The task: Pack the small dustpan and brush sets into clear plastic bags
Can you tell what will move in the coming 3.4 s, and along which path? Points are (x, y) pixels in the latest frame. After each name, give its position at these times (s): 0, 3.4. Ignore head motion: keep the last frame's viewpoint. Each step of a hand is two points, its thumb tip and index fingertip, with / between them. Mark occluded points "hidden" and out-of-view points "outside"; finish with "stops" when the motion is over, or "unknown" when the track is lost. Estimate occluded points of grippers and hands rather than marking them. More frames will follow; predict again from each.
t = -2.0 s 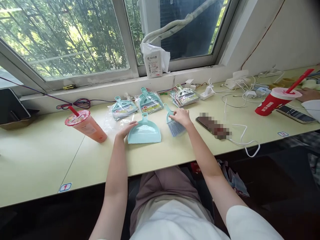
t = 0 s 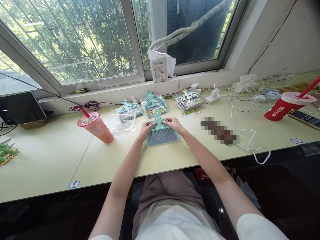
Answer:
small teal dustpan: (161, 133) (153, 121)
small teal hand brush: (162, 131) (154, 121)
left hand: (157, 123)/(158, 122) (149, 120)/(150, 119)
right hand: (162, 122)/(161, 120) (169, 134)/(163, 132)

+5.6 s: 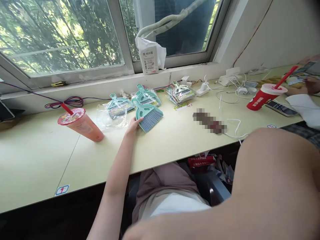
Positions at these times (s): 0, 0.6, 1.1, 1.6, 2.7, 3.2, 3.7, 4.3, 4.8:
colorful paper label card: (183, 106) (183, 106) (183, 106) (183, 106) (182, 106) (153, 128) (154, 155) (154, 145) (175, 129)
left hand: (144, 118)/(143, 116) (144, 119)/(143, 116) (144, 118)/(143, 117) (144, 118)/(142, 116) (143, 117)/(142, 115) (138, 115)/(137, 114) (138, 116)/(136, 115) (139, 116)/(138, 115) (141, 117)/(139, 115)

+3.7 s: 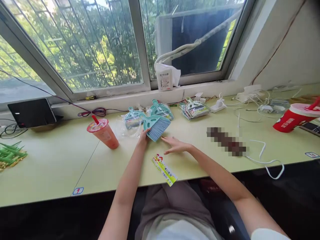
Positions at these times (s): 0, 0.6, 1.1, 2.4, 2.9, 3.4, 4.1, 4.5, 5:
colorful paper label card: (164, 169) (165, 159) (188, 144) (160, 133) (161, 130) (162, 136) (162, 132) stops
left hand: (151, 128)/(150, 126) (152, 128)/(151, 127) (154, 129)/(153, 127) (156, 133)/(153, 127) stops
right hand: (164, 154)/(160, 139) (169, 165)/(162, 158) (191, 149)/(189, 143) (162, 125)/(160, 120) unknown

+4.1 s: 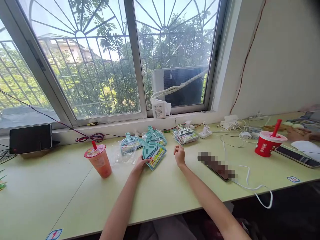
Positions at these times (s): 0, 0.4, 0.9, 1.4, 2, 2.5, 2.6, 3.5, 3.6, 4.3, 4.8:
small teal dustpan: (153, 154) (153, 154) (153, 154) (153, 152) (154, 153) (153, 151) (154, 151) (162, 150) (163, 149) (161, 151) (158, 155)
small teal hand brush: (151, 151) (152, 152) (151, 151) (152, 150) (152, 151) (152, 149) (153, 148) (161, 148) (162, 148) (159, 149) (157, 153)
colorful paper label card: (157, 157) (157, 157) (157, 157) (157, 156) (157, 156) (157, 154) (158, 153) (166, 153) (167, 153) (164, 154) (163, 158)
left hand: (152, 159)/(149, 154) (152, 159)/(149, 153) (152, 159)/(149, 153) (152, 158)/(149, 153) (151, 158)/(149, 153) (151, 157)/(149, 152) (151, 156)/(150, 152) (142, 153)/(141, 149) (139, 156)/(137, 150) (132, 156)/(132, 154) (134, 155)/(135, 156)
right hand: (177, 152)/(174, 155) (172, 147)/(171, 148) (171, 153)/(172, 153) (168, 154)/(169, 157) (169, 151)/(171, 157) (170, 150)/(169, 150) (168, 150)/(169, 148) (165, 155)/(167, 154) (166, 155)/(167, 154) (165, 156)/(166, 155) (162, 158)/(163, 157)

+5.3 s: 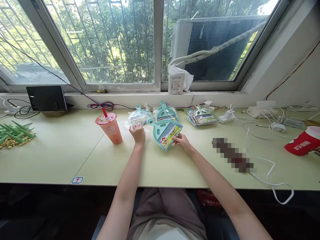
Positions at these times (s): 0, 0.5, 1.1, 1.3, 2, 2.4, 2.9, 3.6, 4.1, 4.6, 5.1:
small teal dustpan: (166, 133) (172, 128) (168, 132) (167, 130) (170, 126) (167, 128) (171, 125) (171, 124) (172, 123) (175, 126) (172, 123)
small teal hand brush: (165, 130) (171, 126) (166, 129) (165, 128) (169, 123) (166, 125) (170, 122) (170, 121) (171, 121) (174, 124) (171, 121)
colorful paper label card: (170, 137) (176, 132) (172, 136) (171, 135) (173, 132) (171, 134) (174, 131) (176, 131) (177, 132) (177, 135) (175, 129)
clear plastic bag: (137, 120) (140, 117) (141, 117) (141, 115) (147, 110) (155, 112) (167, 116) (171, 119) (172, 120) (175, 123) (172, 121)
left hand: (141, 128)/(144, 126) (143, 126)/(145, 123) (145, 125)/(146, 122) (146, 124)/(148, 122) (146, 123)/(146, 119) (150, 123)/(136, 116) (165, 137)/(164, 125) (169, 132)/(167, 127) (170, 135)/(164, 125) (173, 136)/(168, 126) (169, 132)/(162, 122)
right hand: (172, 137)/(171, 135) (175, 133)/(177, 133) (171, 136)/(173, 135) (172, 136)/(172, 135) (174, 133)/(174, 133) (172, 136)/(171, 135) (175, 133)/(175, 132) (174, 133)/(176, 132) (175, 133)/(177, 133) (184, 128)/(184, 132) (177, 133)/(179, 130)

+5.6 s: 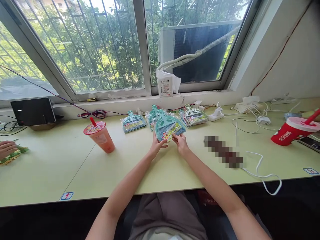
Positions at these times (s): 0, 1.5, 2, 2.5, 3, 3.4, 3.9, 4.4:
left hand: (167, 139)/(156, 128) (162, 136)/(151, 128) (163, 139)/(163, 134) (162, 137)/(161, 132) (163, 137)/(162, 134) stops

